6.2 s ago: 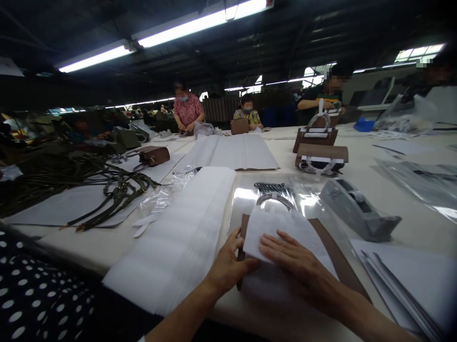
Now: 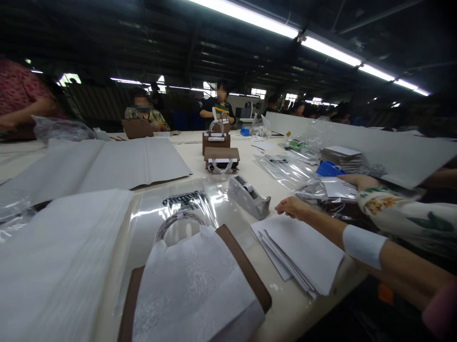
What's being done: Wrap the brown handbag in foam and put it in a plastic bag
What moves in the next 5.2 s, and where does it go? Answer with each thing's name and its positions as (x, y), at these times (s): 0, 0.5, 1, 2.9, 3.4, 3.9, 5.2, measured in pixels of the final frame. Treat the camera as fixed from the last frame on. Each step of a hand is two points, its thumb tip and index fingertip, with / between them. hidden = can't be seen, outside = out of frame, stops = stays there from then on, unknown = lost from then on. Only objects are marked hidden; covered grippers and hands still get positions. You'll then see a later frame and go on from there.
brown handbag: hidden outside (172, 339) (188, 341) (269, 282) (329, 239) (329, 239)
white foam wrapping sheet: hidden hidden outside outside (260, 320) (346, 260) (346, 260)
clear printed plastic bag: (179, 211) (179, 211) (179, 211) (179, 211) (179, 211) (187, 233) (186, 235)
right hand: (275, 202)/(278, 207) outside outside (161, 239)/(169, 231) unknown

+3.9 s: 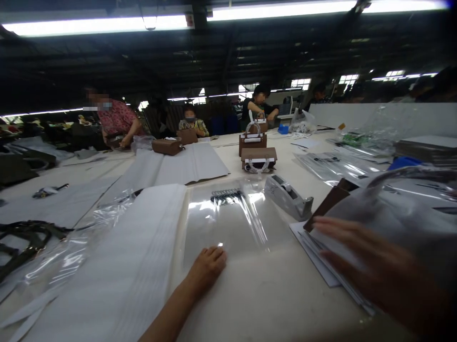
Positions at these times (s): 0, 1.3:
left hand: (222, 263)/(228, 257) (227, 256)/(222, 260)
right hand: (310, 255)/(297, 231) (252, 246)/(248, 237)

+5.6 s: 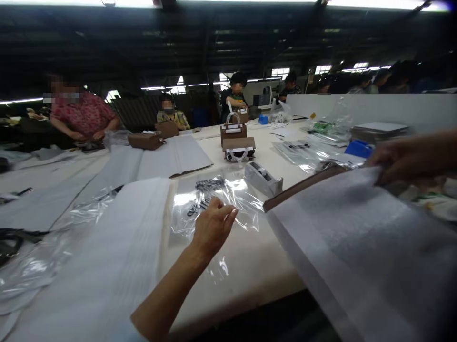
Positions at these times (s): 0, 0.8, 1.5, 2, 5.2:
brown handbag: hidden (277, 265) (236, 243) (226, 239) (208, 216)
white foam wrapping sheet: hidden (276, 256) (254, 223) (242, 225) (205, 210)
clear printed plastic bag: (214, 211) (215, 209) (226, 213) (223, 218) (204, 225)
left hand: (236, 210)/(236, 211) (239, 242)/(244, 230) (202, 268)/(177, 252) unknown

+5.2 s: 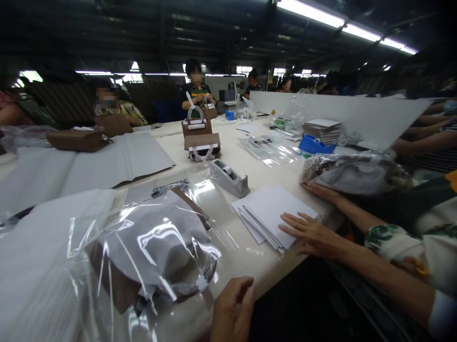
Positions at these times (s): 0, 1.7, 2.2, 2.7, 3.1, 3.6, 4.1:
clear printed plastic bag: (146, 256) (137, 260) (133, 249) (150, 251) (143, 245) stops
white cardboard sheet: (280, 211) (204, 333) (163, 313) (145, 229) stops
white cardboard sheet: hidden (281, 218) (281, 218) (281, 218) (281, 218) (285, 209) (285, 215)
left hand: (254, 285)/(257, 278) (127, 333)/(104, 303) (84, 330)/(95, 316) (138, 282)/(146, 259) (150, 282)/(148, 257) (195, 292)/(195, 275) (192, 281)/(190, 277)
right hand: (297, 242)/(282, 230) outside/(232, 341) (213, 300)/(192, 294) (177, 238)/(161, 236) (296, 243)/(279, 226) (299, 225)/(287, 229) (294, 239)/(282, 234)

